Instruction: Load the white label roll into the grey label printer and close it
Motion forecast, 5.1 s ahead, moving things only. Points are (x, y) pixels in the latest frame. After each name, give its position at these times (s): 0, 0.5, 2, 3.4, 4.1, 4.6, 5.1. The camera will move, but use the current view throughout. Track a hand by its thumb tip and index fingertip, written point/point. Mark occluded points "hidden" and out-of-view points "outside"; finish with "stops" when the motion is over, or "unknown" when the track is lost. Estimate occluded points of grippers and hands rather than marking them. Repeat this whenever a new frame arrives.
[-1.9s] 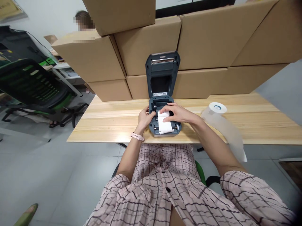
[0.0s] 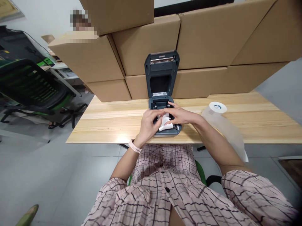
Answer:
grey label printer: (163, 104) (163, 104) (165, 115) (164, 116) (166, 111) (162, 103) (162, 103)
left hand: (161, 118)/(162, 113) (167, 143)/(169, 129) (150, 113)/(145, 101) (166, 138)/(165, 149) (141, 108)/(148, 99) (155, 108)/(150, 101) (156, 112)/(152, 103)
right hand: (163, 126)/(160, 119) (182, 80)/(181, 81) (176, 112)/(171, 106) (172, 121)/(165, 119) (188, 104)/(179, 87) (178, 56)/(174, 49) (162, 113)/(161, 113)

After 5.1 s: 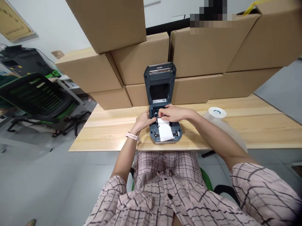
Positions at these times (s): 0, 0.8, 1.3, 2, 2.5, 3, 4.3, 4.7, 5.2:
grey label printer: (162, 109) (162, 109) (162, 109) (162, 112) (163, 116) (163, 114) (163, 112) stops
small white paper roll: (163, 120) (194, 125) (193, 123) stops
large white label roll: (216, 115) (216, 115) (216, 115) (216, 115) (216, 115) (216, 115) hidden (164, 121) (164, 121)
left hand: (156, 118)/(153, 109) (154, 119)/(153, 111) (157, 119)/(154, 109) (162, 123)/(156, 110) (162, 125)/(154, 111) (163, 124)/(155, 110) (154, 126)/(150, 109) stops
right hand: (162, 119)/(161, 119) (192, 127)/(190, 121) (192, 123)/(191, 114) (173, 119)/(174, 113) (173, 127)/(175, 118) (203, 117)/(200, 116) unknown

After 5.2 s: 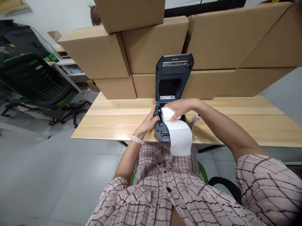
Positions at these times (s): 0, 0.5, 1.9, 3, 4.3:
grey label printer: (170, 103) (170, 103) (170, 104) (176, 113) (174, 120)
large white label roll: (170, 114) (169, 115) (170, 114) (173, 126) (173, 126)
left hand: (160, 118)/(158, 103) (160, 116)/(157, 103) (161, 116)/(156, 106) (166, 137)/(149, 117) (178, 154)/(176, 154)
right hand: (171, 123)/(167, 114) (169, 121)/(164, 112) (171, 141)/(165, 131) (198, 99)/(179, 98) (186, 125)/(179, 122)

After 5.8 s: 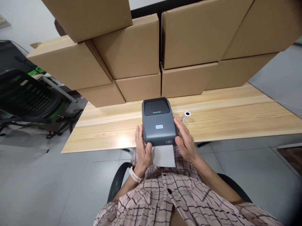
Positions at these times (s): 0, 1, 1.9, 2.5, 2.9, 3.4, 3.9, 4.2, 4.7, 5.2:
grey label printer: (159, 122) (156, 107) stops
small white paper roll: (186, 116) (186, 116) (186, 116) (186, 116) (186, 116) (187, 117) (186, 121) (157, 124) stops
large white label roll: (160, 129) (160, 129) (157, 118) (217, 117) (209, 113) stops
left hand: (149, 142)/(141, 126) (148, 121)/(145, 113) (146, 122)/(149, 119) (146, 122)/(149, 119) (146, 122)/(149, 119) (146, 122)/(149, 121) (146, 122)/(149, 120) (146, 121)/(149, 119) (147, 121)/(146, 114) (148, 121)/(143, 106)
right hand: (175, 137)/(174, 119) (163, 57)/(161, 48) (157, 124)/(147, 110) (213, 124)/(211, 106) (216, 115)/(218, 98) (184, 120)/(190, 110) (182, 124)/(173, 113) (154, 124)/(149, 120) (156, 125)/(150, 121) (155, 136)/(149, 113)

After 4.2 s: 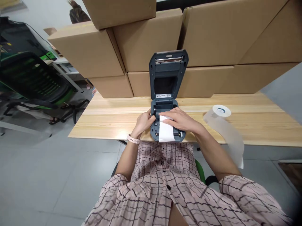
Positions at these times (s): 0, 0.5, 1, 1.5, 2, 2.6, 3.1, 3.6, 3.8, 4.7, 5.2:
grey label printer: (166, 104) (165, 104) (166, 103) (166, 103) (166, 103) (166, 103) (166, 104) (167, 119) stops
left hand: (154, 116)/(156, 114) (155, 116)/(154, 109) (156, 116)/(153, 100) (156, 117)/(160, 118) (167, 130)/(166, 122) (168, 131)/(165, 122) (169, 140)/(155, 117) (150, 131)/(140, 116) (156, 129)/(145, 115) (173, 142)/(175, 151) (143, 133)/(145, 143)
right hand: (163, 119)/(157, 115) (164, 120)/(158, 117) (162, 131)/(157, 109) (163, 134)/(157, 108) (163, 134)/(156, 110) (163, 132)/(156, 112) (192, 36)/(176, 48) (176, 121)/(171, 118) (174, 123)/(177, 106) (178, 124)/(171, 122) (175, 126)/(165, 123)

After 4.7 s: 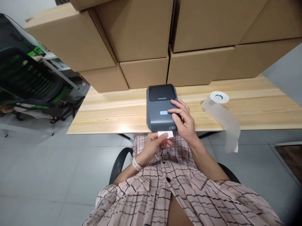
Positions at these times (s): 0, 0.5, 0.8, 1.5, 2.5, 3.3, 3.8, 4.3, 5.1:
grey label printer: (162, 109) (163, 109) (162, 109) (162, 97) (161, 94) stops
small white paper roll: (162, 109) (162, 109) (162, 109) (162, 109) (163, 110) (189, 108) (189, 108) hidden hidden
large white label roll: (218, 100) (218, 100) (218, 100) (218, 100) (218, 100) (218, 100) (217, 102) (182, 93) (161, 105)
left hand: (169, 132)/(172, 140) (139, 125)/(142, 135) (142, 121)/(144, 117) (148, 98)/(146, 94) (152, 107)/(145, 92) (152, 107)/(149, 94) (152, 107)/(150, 94) unknown
right hand: (174, 114)/(167, 112) (171, 116)/(161, 114) (168, 116)/(161, 116) (183, 64)/(186, 40) (160, 113)/(154, 109) (194, 122)/(194, 104) (212, 108)/(213, 95) (182, 106)/(176, 93) (159, 115)/(153, 105)

